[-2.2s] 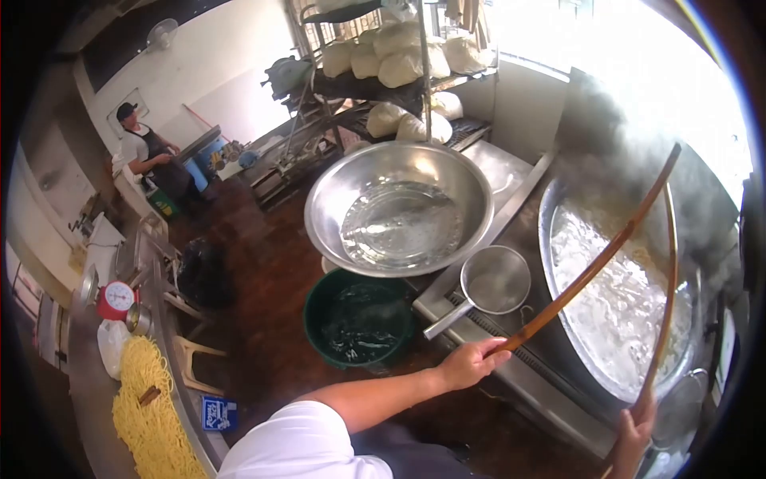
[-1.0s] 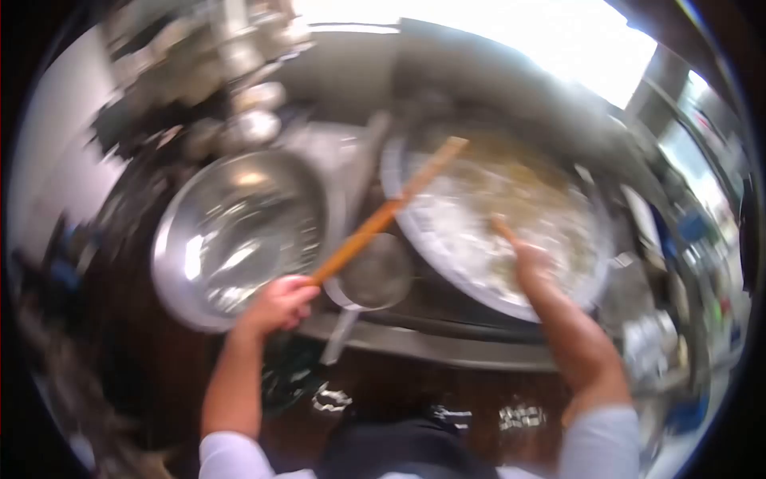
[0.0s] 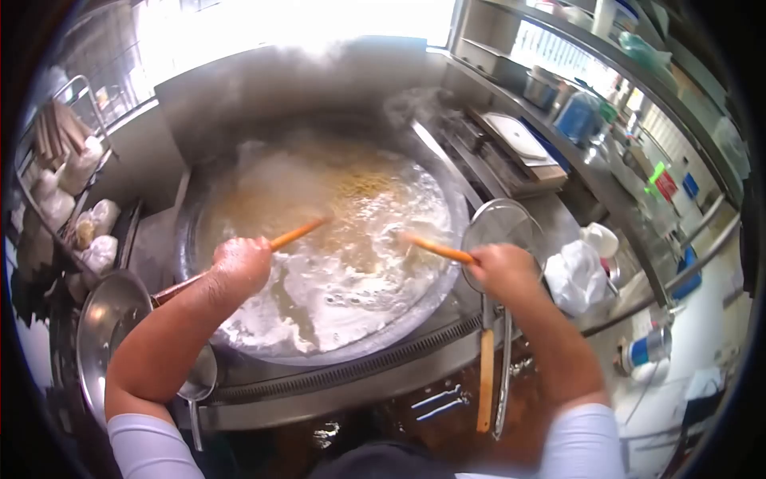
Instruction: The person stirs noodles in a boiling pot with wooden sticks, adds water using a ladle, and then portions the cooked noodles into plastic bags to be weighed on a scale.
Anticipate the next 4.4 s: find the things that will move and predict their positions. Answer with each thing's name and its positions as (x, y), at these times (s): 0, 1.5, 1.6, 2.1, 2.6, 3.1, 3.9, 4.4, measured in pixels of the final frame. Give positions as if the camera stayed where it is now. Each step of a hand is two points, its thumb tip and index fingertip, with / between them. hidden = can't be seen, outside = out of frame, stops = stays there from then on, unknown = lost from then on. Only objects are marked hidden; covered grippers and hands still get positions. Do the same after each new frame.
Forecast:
long wooden stick: (254, 253) (293, 435) (273, 436) outside outside outside outside hidden
long wooden stick: (467, 257) (289, 478) (276, 474) outside outside outside outside hidden
steel bowl holding a white jug and pink cup: (604, 263) (604, 263) (604, 263) (605, 265) (607, 273) (621, 310) (611, 416) outside
left hand: (258, 256)/(255, 250) (341, 471)/(311, 451) (324, 470)/(292, 450) outside outside outside outside unknown
right hand: (477, 261)/(480, 256) (556, 412)/(544, 410) (607, 378)/(601, 377) (601, 284)/(592, 292) (608, 290)/(605, 289) (618, 331)/(617, 332) (627, 414)/(624, 413) outside/(450, 477)

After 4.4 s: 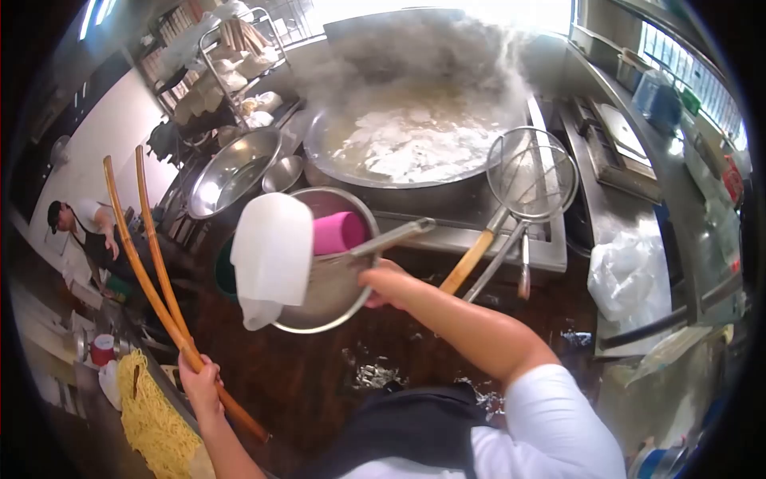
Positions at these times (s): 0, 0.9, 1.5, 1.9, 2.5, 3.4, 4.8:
long wooden stick: (175, 309) (189, 203) (181, 227) (207, 201) (303, 168) (305, 96) (310, 134)
long wooden stick: (162, 311) (171, 211) (164, 227) (191, 205) (398, 120) (405, 127) (450, 124)
steel bowl holding a white jug and pink cup: (318, 260) (217, 239) (195, 217) (155, 201) hidden hidden hidden
batch of soft wet noodles: hidden hidden hidden hidden hidden (391, 95) (373, 91)
left hand: (214, 365)/(191, 337) (220, 308)/(200, 276) (196, 291)/(186, 268) (224, 252)/(215, 235) (282, 215)/(284, 213) (287, 109)/(288, 111) (304, 136)/(303, 137)
right hand: (357, 280)/(353, 274) (232, 261)/(229, 265) (194, 241)/(211, 244) (234, 257)/(232, 277) (457, 181)/(445, 148) (404, 128)/(405, 128) (454, 130)/(458, 124)

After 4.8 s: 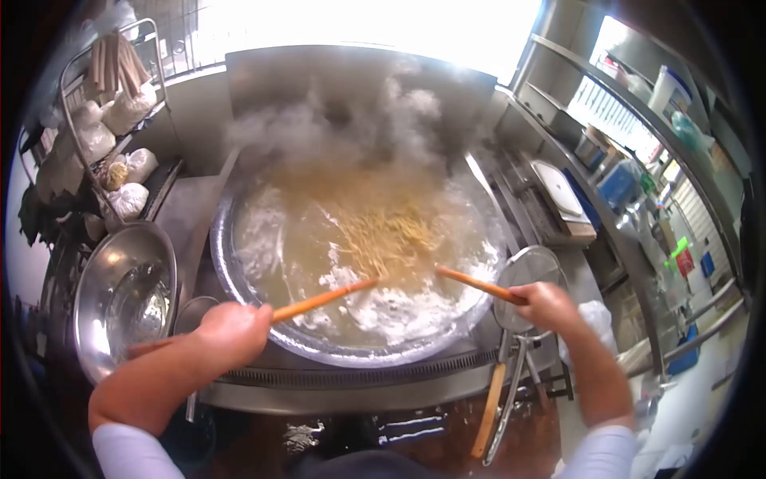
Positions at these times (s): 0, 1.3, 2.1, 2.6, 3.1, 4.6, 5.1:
long wooden stick: (269, 319) (282, 324) (217, 255) (279, 228) (291, 295) (279, 249) (290, 310)
long wooden stick: (503, 293) (479, 256) (414, 262) (520, 239) (434, 233) (533, 251) (433, 260)
batch of soft wet noodles: (383, 237) (408, 253) (386, 240) (389, 225) (385, 240) (376, 229) (366, 257)
left hand: (262, 327)/(256, 322) (277, 333)/(276, 323) (166, 300)/(172, 302) (291, 228)/(290, 227) (317, 287)/(314, 285) (304, 247)/(300, 245) (311, 306)/(308, 303)
right hand: (518, 310)/(511, 293) (504, 271)/(500, 264) (411, 264)/(414, 258) (594, 259)/(587, 254) (446, 239)/(444, 237) (623, 278)/(613, 267) (436, 265)/(438, 265)

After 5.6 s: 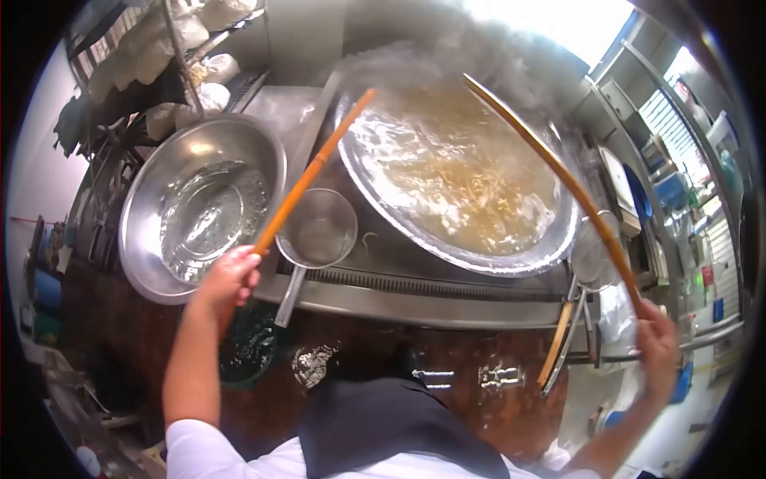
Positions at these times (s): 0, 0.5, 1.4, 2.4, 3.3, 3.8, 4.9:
long wooden stick: (296, 194) (300, 230) (241, 243) (202, 325) (194, 310) (260, 263) (313, 188)
long wooden stick: (572, 186) (284, 219) (230, 235) (193, 319) (186, 302) (254, 250) (308, 186)
metal saucepan-shaped ladle: (316, 228) (316, 228) (316, 228) (316, 228) (316, 228) (325, 226) (276, 321)
left hand: (259, 254)/(266, 251) (309, 236)/(303, 233) (232, 342)/(208, 304) (194, 394)/(181, 360) (182, 376)/(174, 344) (242, 324)/(236, 287) (302, 342)/(286, 325)
right hand: (636, 319)/(636, 301) (312, 315)/(305, 313) (364, 247)/(370, 246) (50, 306)/(38, 305) (120, 270)/(118, 241) (282, 305)/(294, 306) (347, 438)/(334, 415)

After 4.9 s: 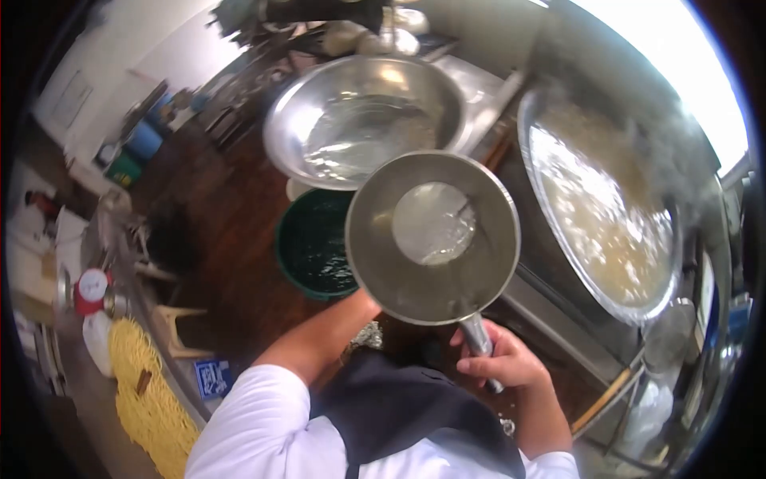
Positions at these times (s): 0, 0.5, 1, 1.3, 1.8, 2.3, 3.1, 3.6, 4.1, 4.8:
long wooden stick: (497, 152) (444, 219) (444, 219) (444, 219) (444, 219) (444, 219) (444, 219) (444, 219) (444, 219) hidden
long wooden stick: (492, 148) (436, 214) (436, 214) (436, 214) (436, 214) (436, 214) (436, 214) (436, 214) (436, 214) hidden
metal saucepan-shaped ladle: (432, 238) (281, 249) (361, 246) (324, 245) (289, 274) (539, 334) (672, 348) (673, 339) hidden hidden
left hand: (424, 276)/(413, 256) (289, 369)/(276, 356) (289, 407)/(284, 407) (268, 377)/(264, 373) (294, 276)/(301, 264) (477, 286)/(465, 290) (437, 366)/(422, 355) (408, 397)/(394, 394) unknown
right hand: (458, 366)/(454, 340) (274, 285)/(279, 288) (342, 273)/(342, 277) (307, 278)/(312, 281) (307, 375)/(316, 365) (532, 438)/(532, 423) (653, 378)/(648, 382) (667, 350)/(666, 348) unknown

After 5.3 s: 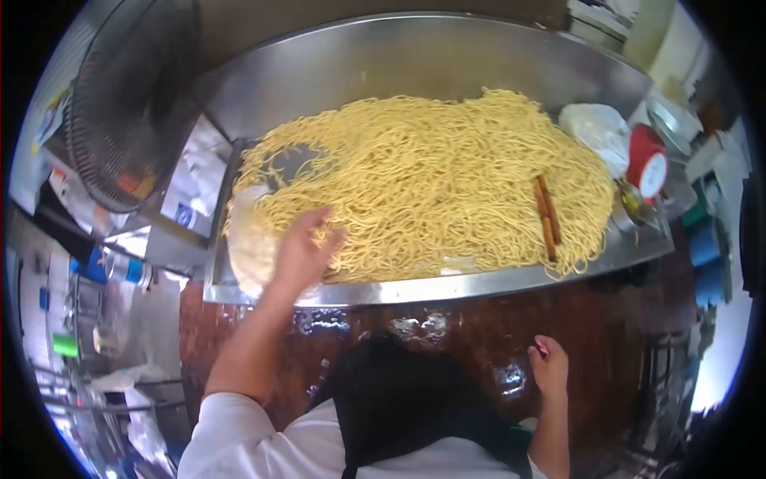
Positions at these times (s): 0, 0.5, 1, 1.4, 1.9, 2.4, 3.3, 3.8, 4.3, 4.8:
clear plastic bag of noodles: (256, 245) (267, 254) (269, 260) (226, 231) (259, 270) (270, 250) (269, 272) (256, 261) (251, 241) (251, 265)
bunch of yellow noodles: (407, 192) (407, 192) (321, 223) (316, 201) (294, 236) (322, 226) (339, 181) (338, 211) (317, 220) (326, 179)
left hand: (343, 235)/(331, 215) (246, 195)/(241, 194) (229, 250)/(225, 250) (196, 171)/(203, 176) (219, 268)/(221, 274) (282, 223)/(290, 215) (227, 263)/(232, 261) (243, 255)/(235, 248) (261, 205)/(271, 195) (224, 240)/(225, 245)
right hand: (532, 349)/(537, 337) (323, 212)/(321, 198) (291, 205)/(284, 195) (239, 219)/(239, 208) (249, 250)/(240, 239) (298, 207)/(291, 187) (398, 73)/(393, 75) (314, 174)/(306, 171) (291, 202)/(289, 184) (375, 78)/(372, 81)

